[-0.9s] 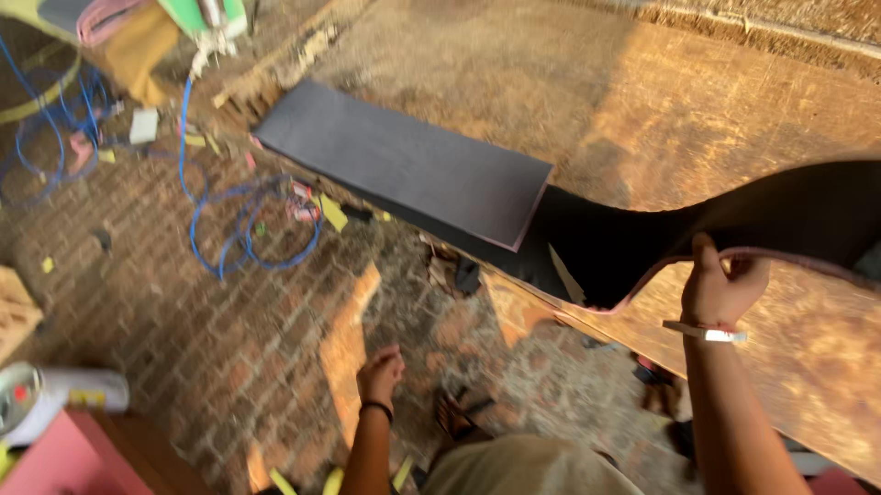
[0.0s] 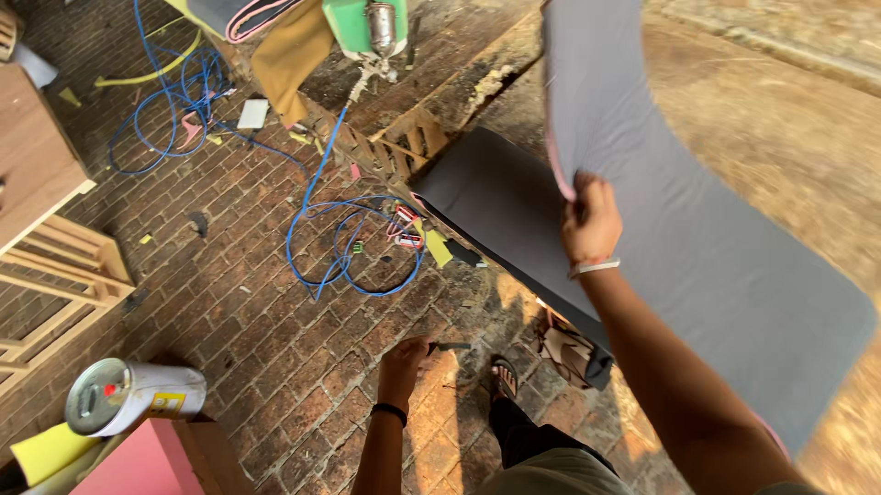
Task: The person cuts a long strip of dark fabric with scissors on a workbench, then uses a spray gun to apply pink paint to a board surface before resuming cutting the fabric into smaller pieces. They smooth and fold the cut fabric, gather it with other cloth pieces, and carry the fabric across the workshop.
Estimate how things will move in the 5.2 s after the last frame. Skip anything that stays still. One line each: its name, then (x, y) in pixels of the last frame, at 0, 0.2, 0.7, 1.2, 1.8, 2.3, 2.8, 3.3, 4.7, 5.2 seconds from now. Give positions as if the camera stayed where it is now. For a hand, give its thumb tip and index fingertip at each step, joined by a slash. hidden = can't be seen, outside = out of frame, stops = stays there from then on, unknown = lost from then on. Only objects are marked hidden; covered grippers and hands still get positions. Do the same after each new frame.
dark grey fabric strip with pink foam backing: (688, 268) (626, 276) (618, 307) (625, 317) (618, 309) (490, 224) (277, 207) (218, 125) outside outside
mustard cloth with dark backing: (292, 58) (292, 58) (292, 58) (292, 58) (292, 58) (292, 58) (292, 58) (292, 58) (291, 53) (257, 147)
small dark blade: (449, 345) (420, 338) hidden hidden hidden hidden hidden hidden hidden hidden
left hand: (425, 343)/(430, 337) (411, 324)/(404, 315) (484, 260)/(479, 255) (471, 263)/(462, 273) (473, 232)/(470, 240) (323, 208)/(312, 199) (144, 252)/(124, 244) (96, 180)/(78, 180) (207, 137)/(223, 146) (247, 98)/(270, 109)
right hand: (573, 201)/(578, 178) (512, 234)/(519, 222) (525, 294)/(532, 286) (584, 345)/(597, 369) (657, 376)/(646, 382) (539, 258)/(555, 252) (283, 192)/(293, 186) (222, 83)/(228, 74) (297, 50)/(298, 51) (259, 175)/(283, 172)

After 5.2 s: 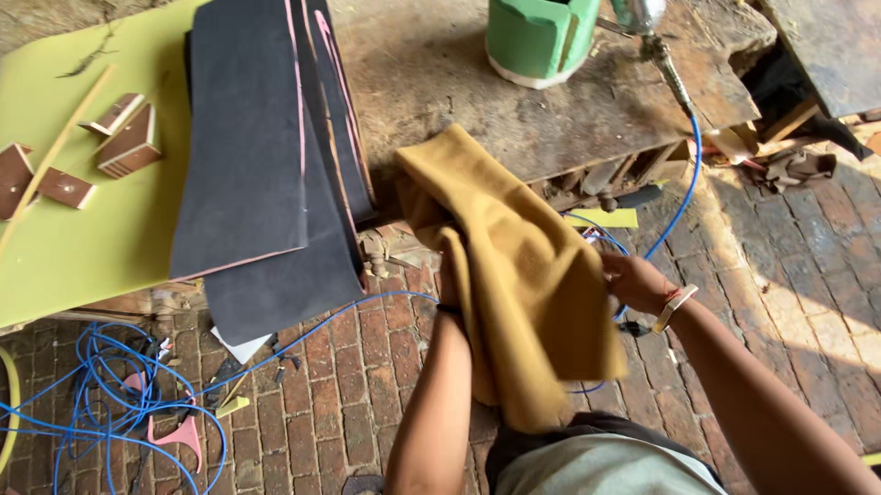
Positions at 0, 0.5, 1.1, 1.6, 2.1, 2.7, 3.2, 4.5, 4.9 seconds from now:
mustard cloth with dark backing: (512, 275) (516, 263) (671, 300) (635, 351) outside outside outside hidden hidden
left hand: (458, 237)/(484, 221) (547, 294)/(540, 285) (616, 306)/(622, 278) (699, 440)/(719, 427) (630, 363)/(639, 360) outside outside outside outside
right hand: (595, 283)/(585, 258) (546, 291)/(538, 287) (802, 293)/(827, 285) (641, 341)/(626, 337) outside outside outside (590, 389)/(580, 384) (545, 363)/(533, 363)

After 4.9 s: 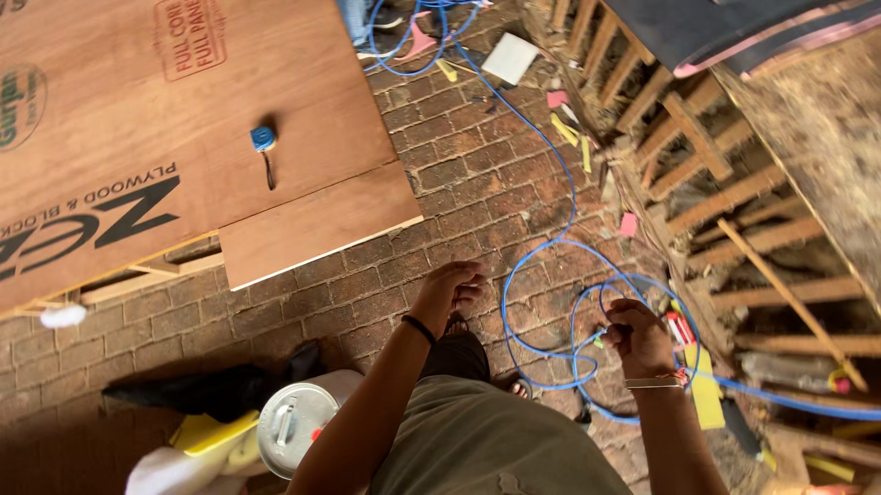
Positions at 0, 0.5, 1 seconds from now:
left hand: (466, 271)/(479, 269) (390, 178)/(399, 174) (336, 125)/(343, 122)
right hand: (619, 317)/(615, 306) (518, 153)/(510, 154) (417, 72)/(413, 72)

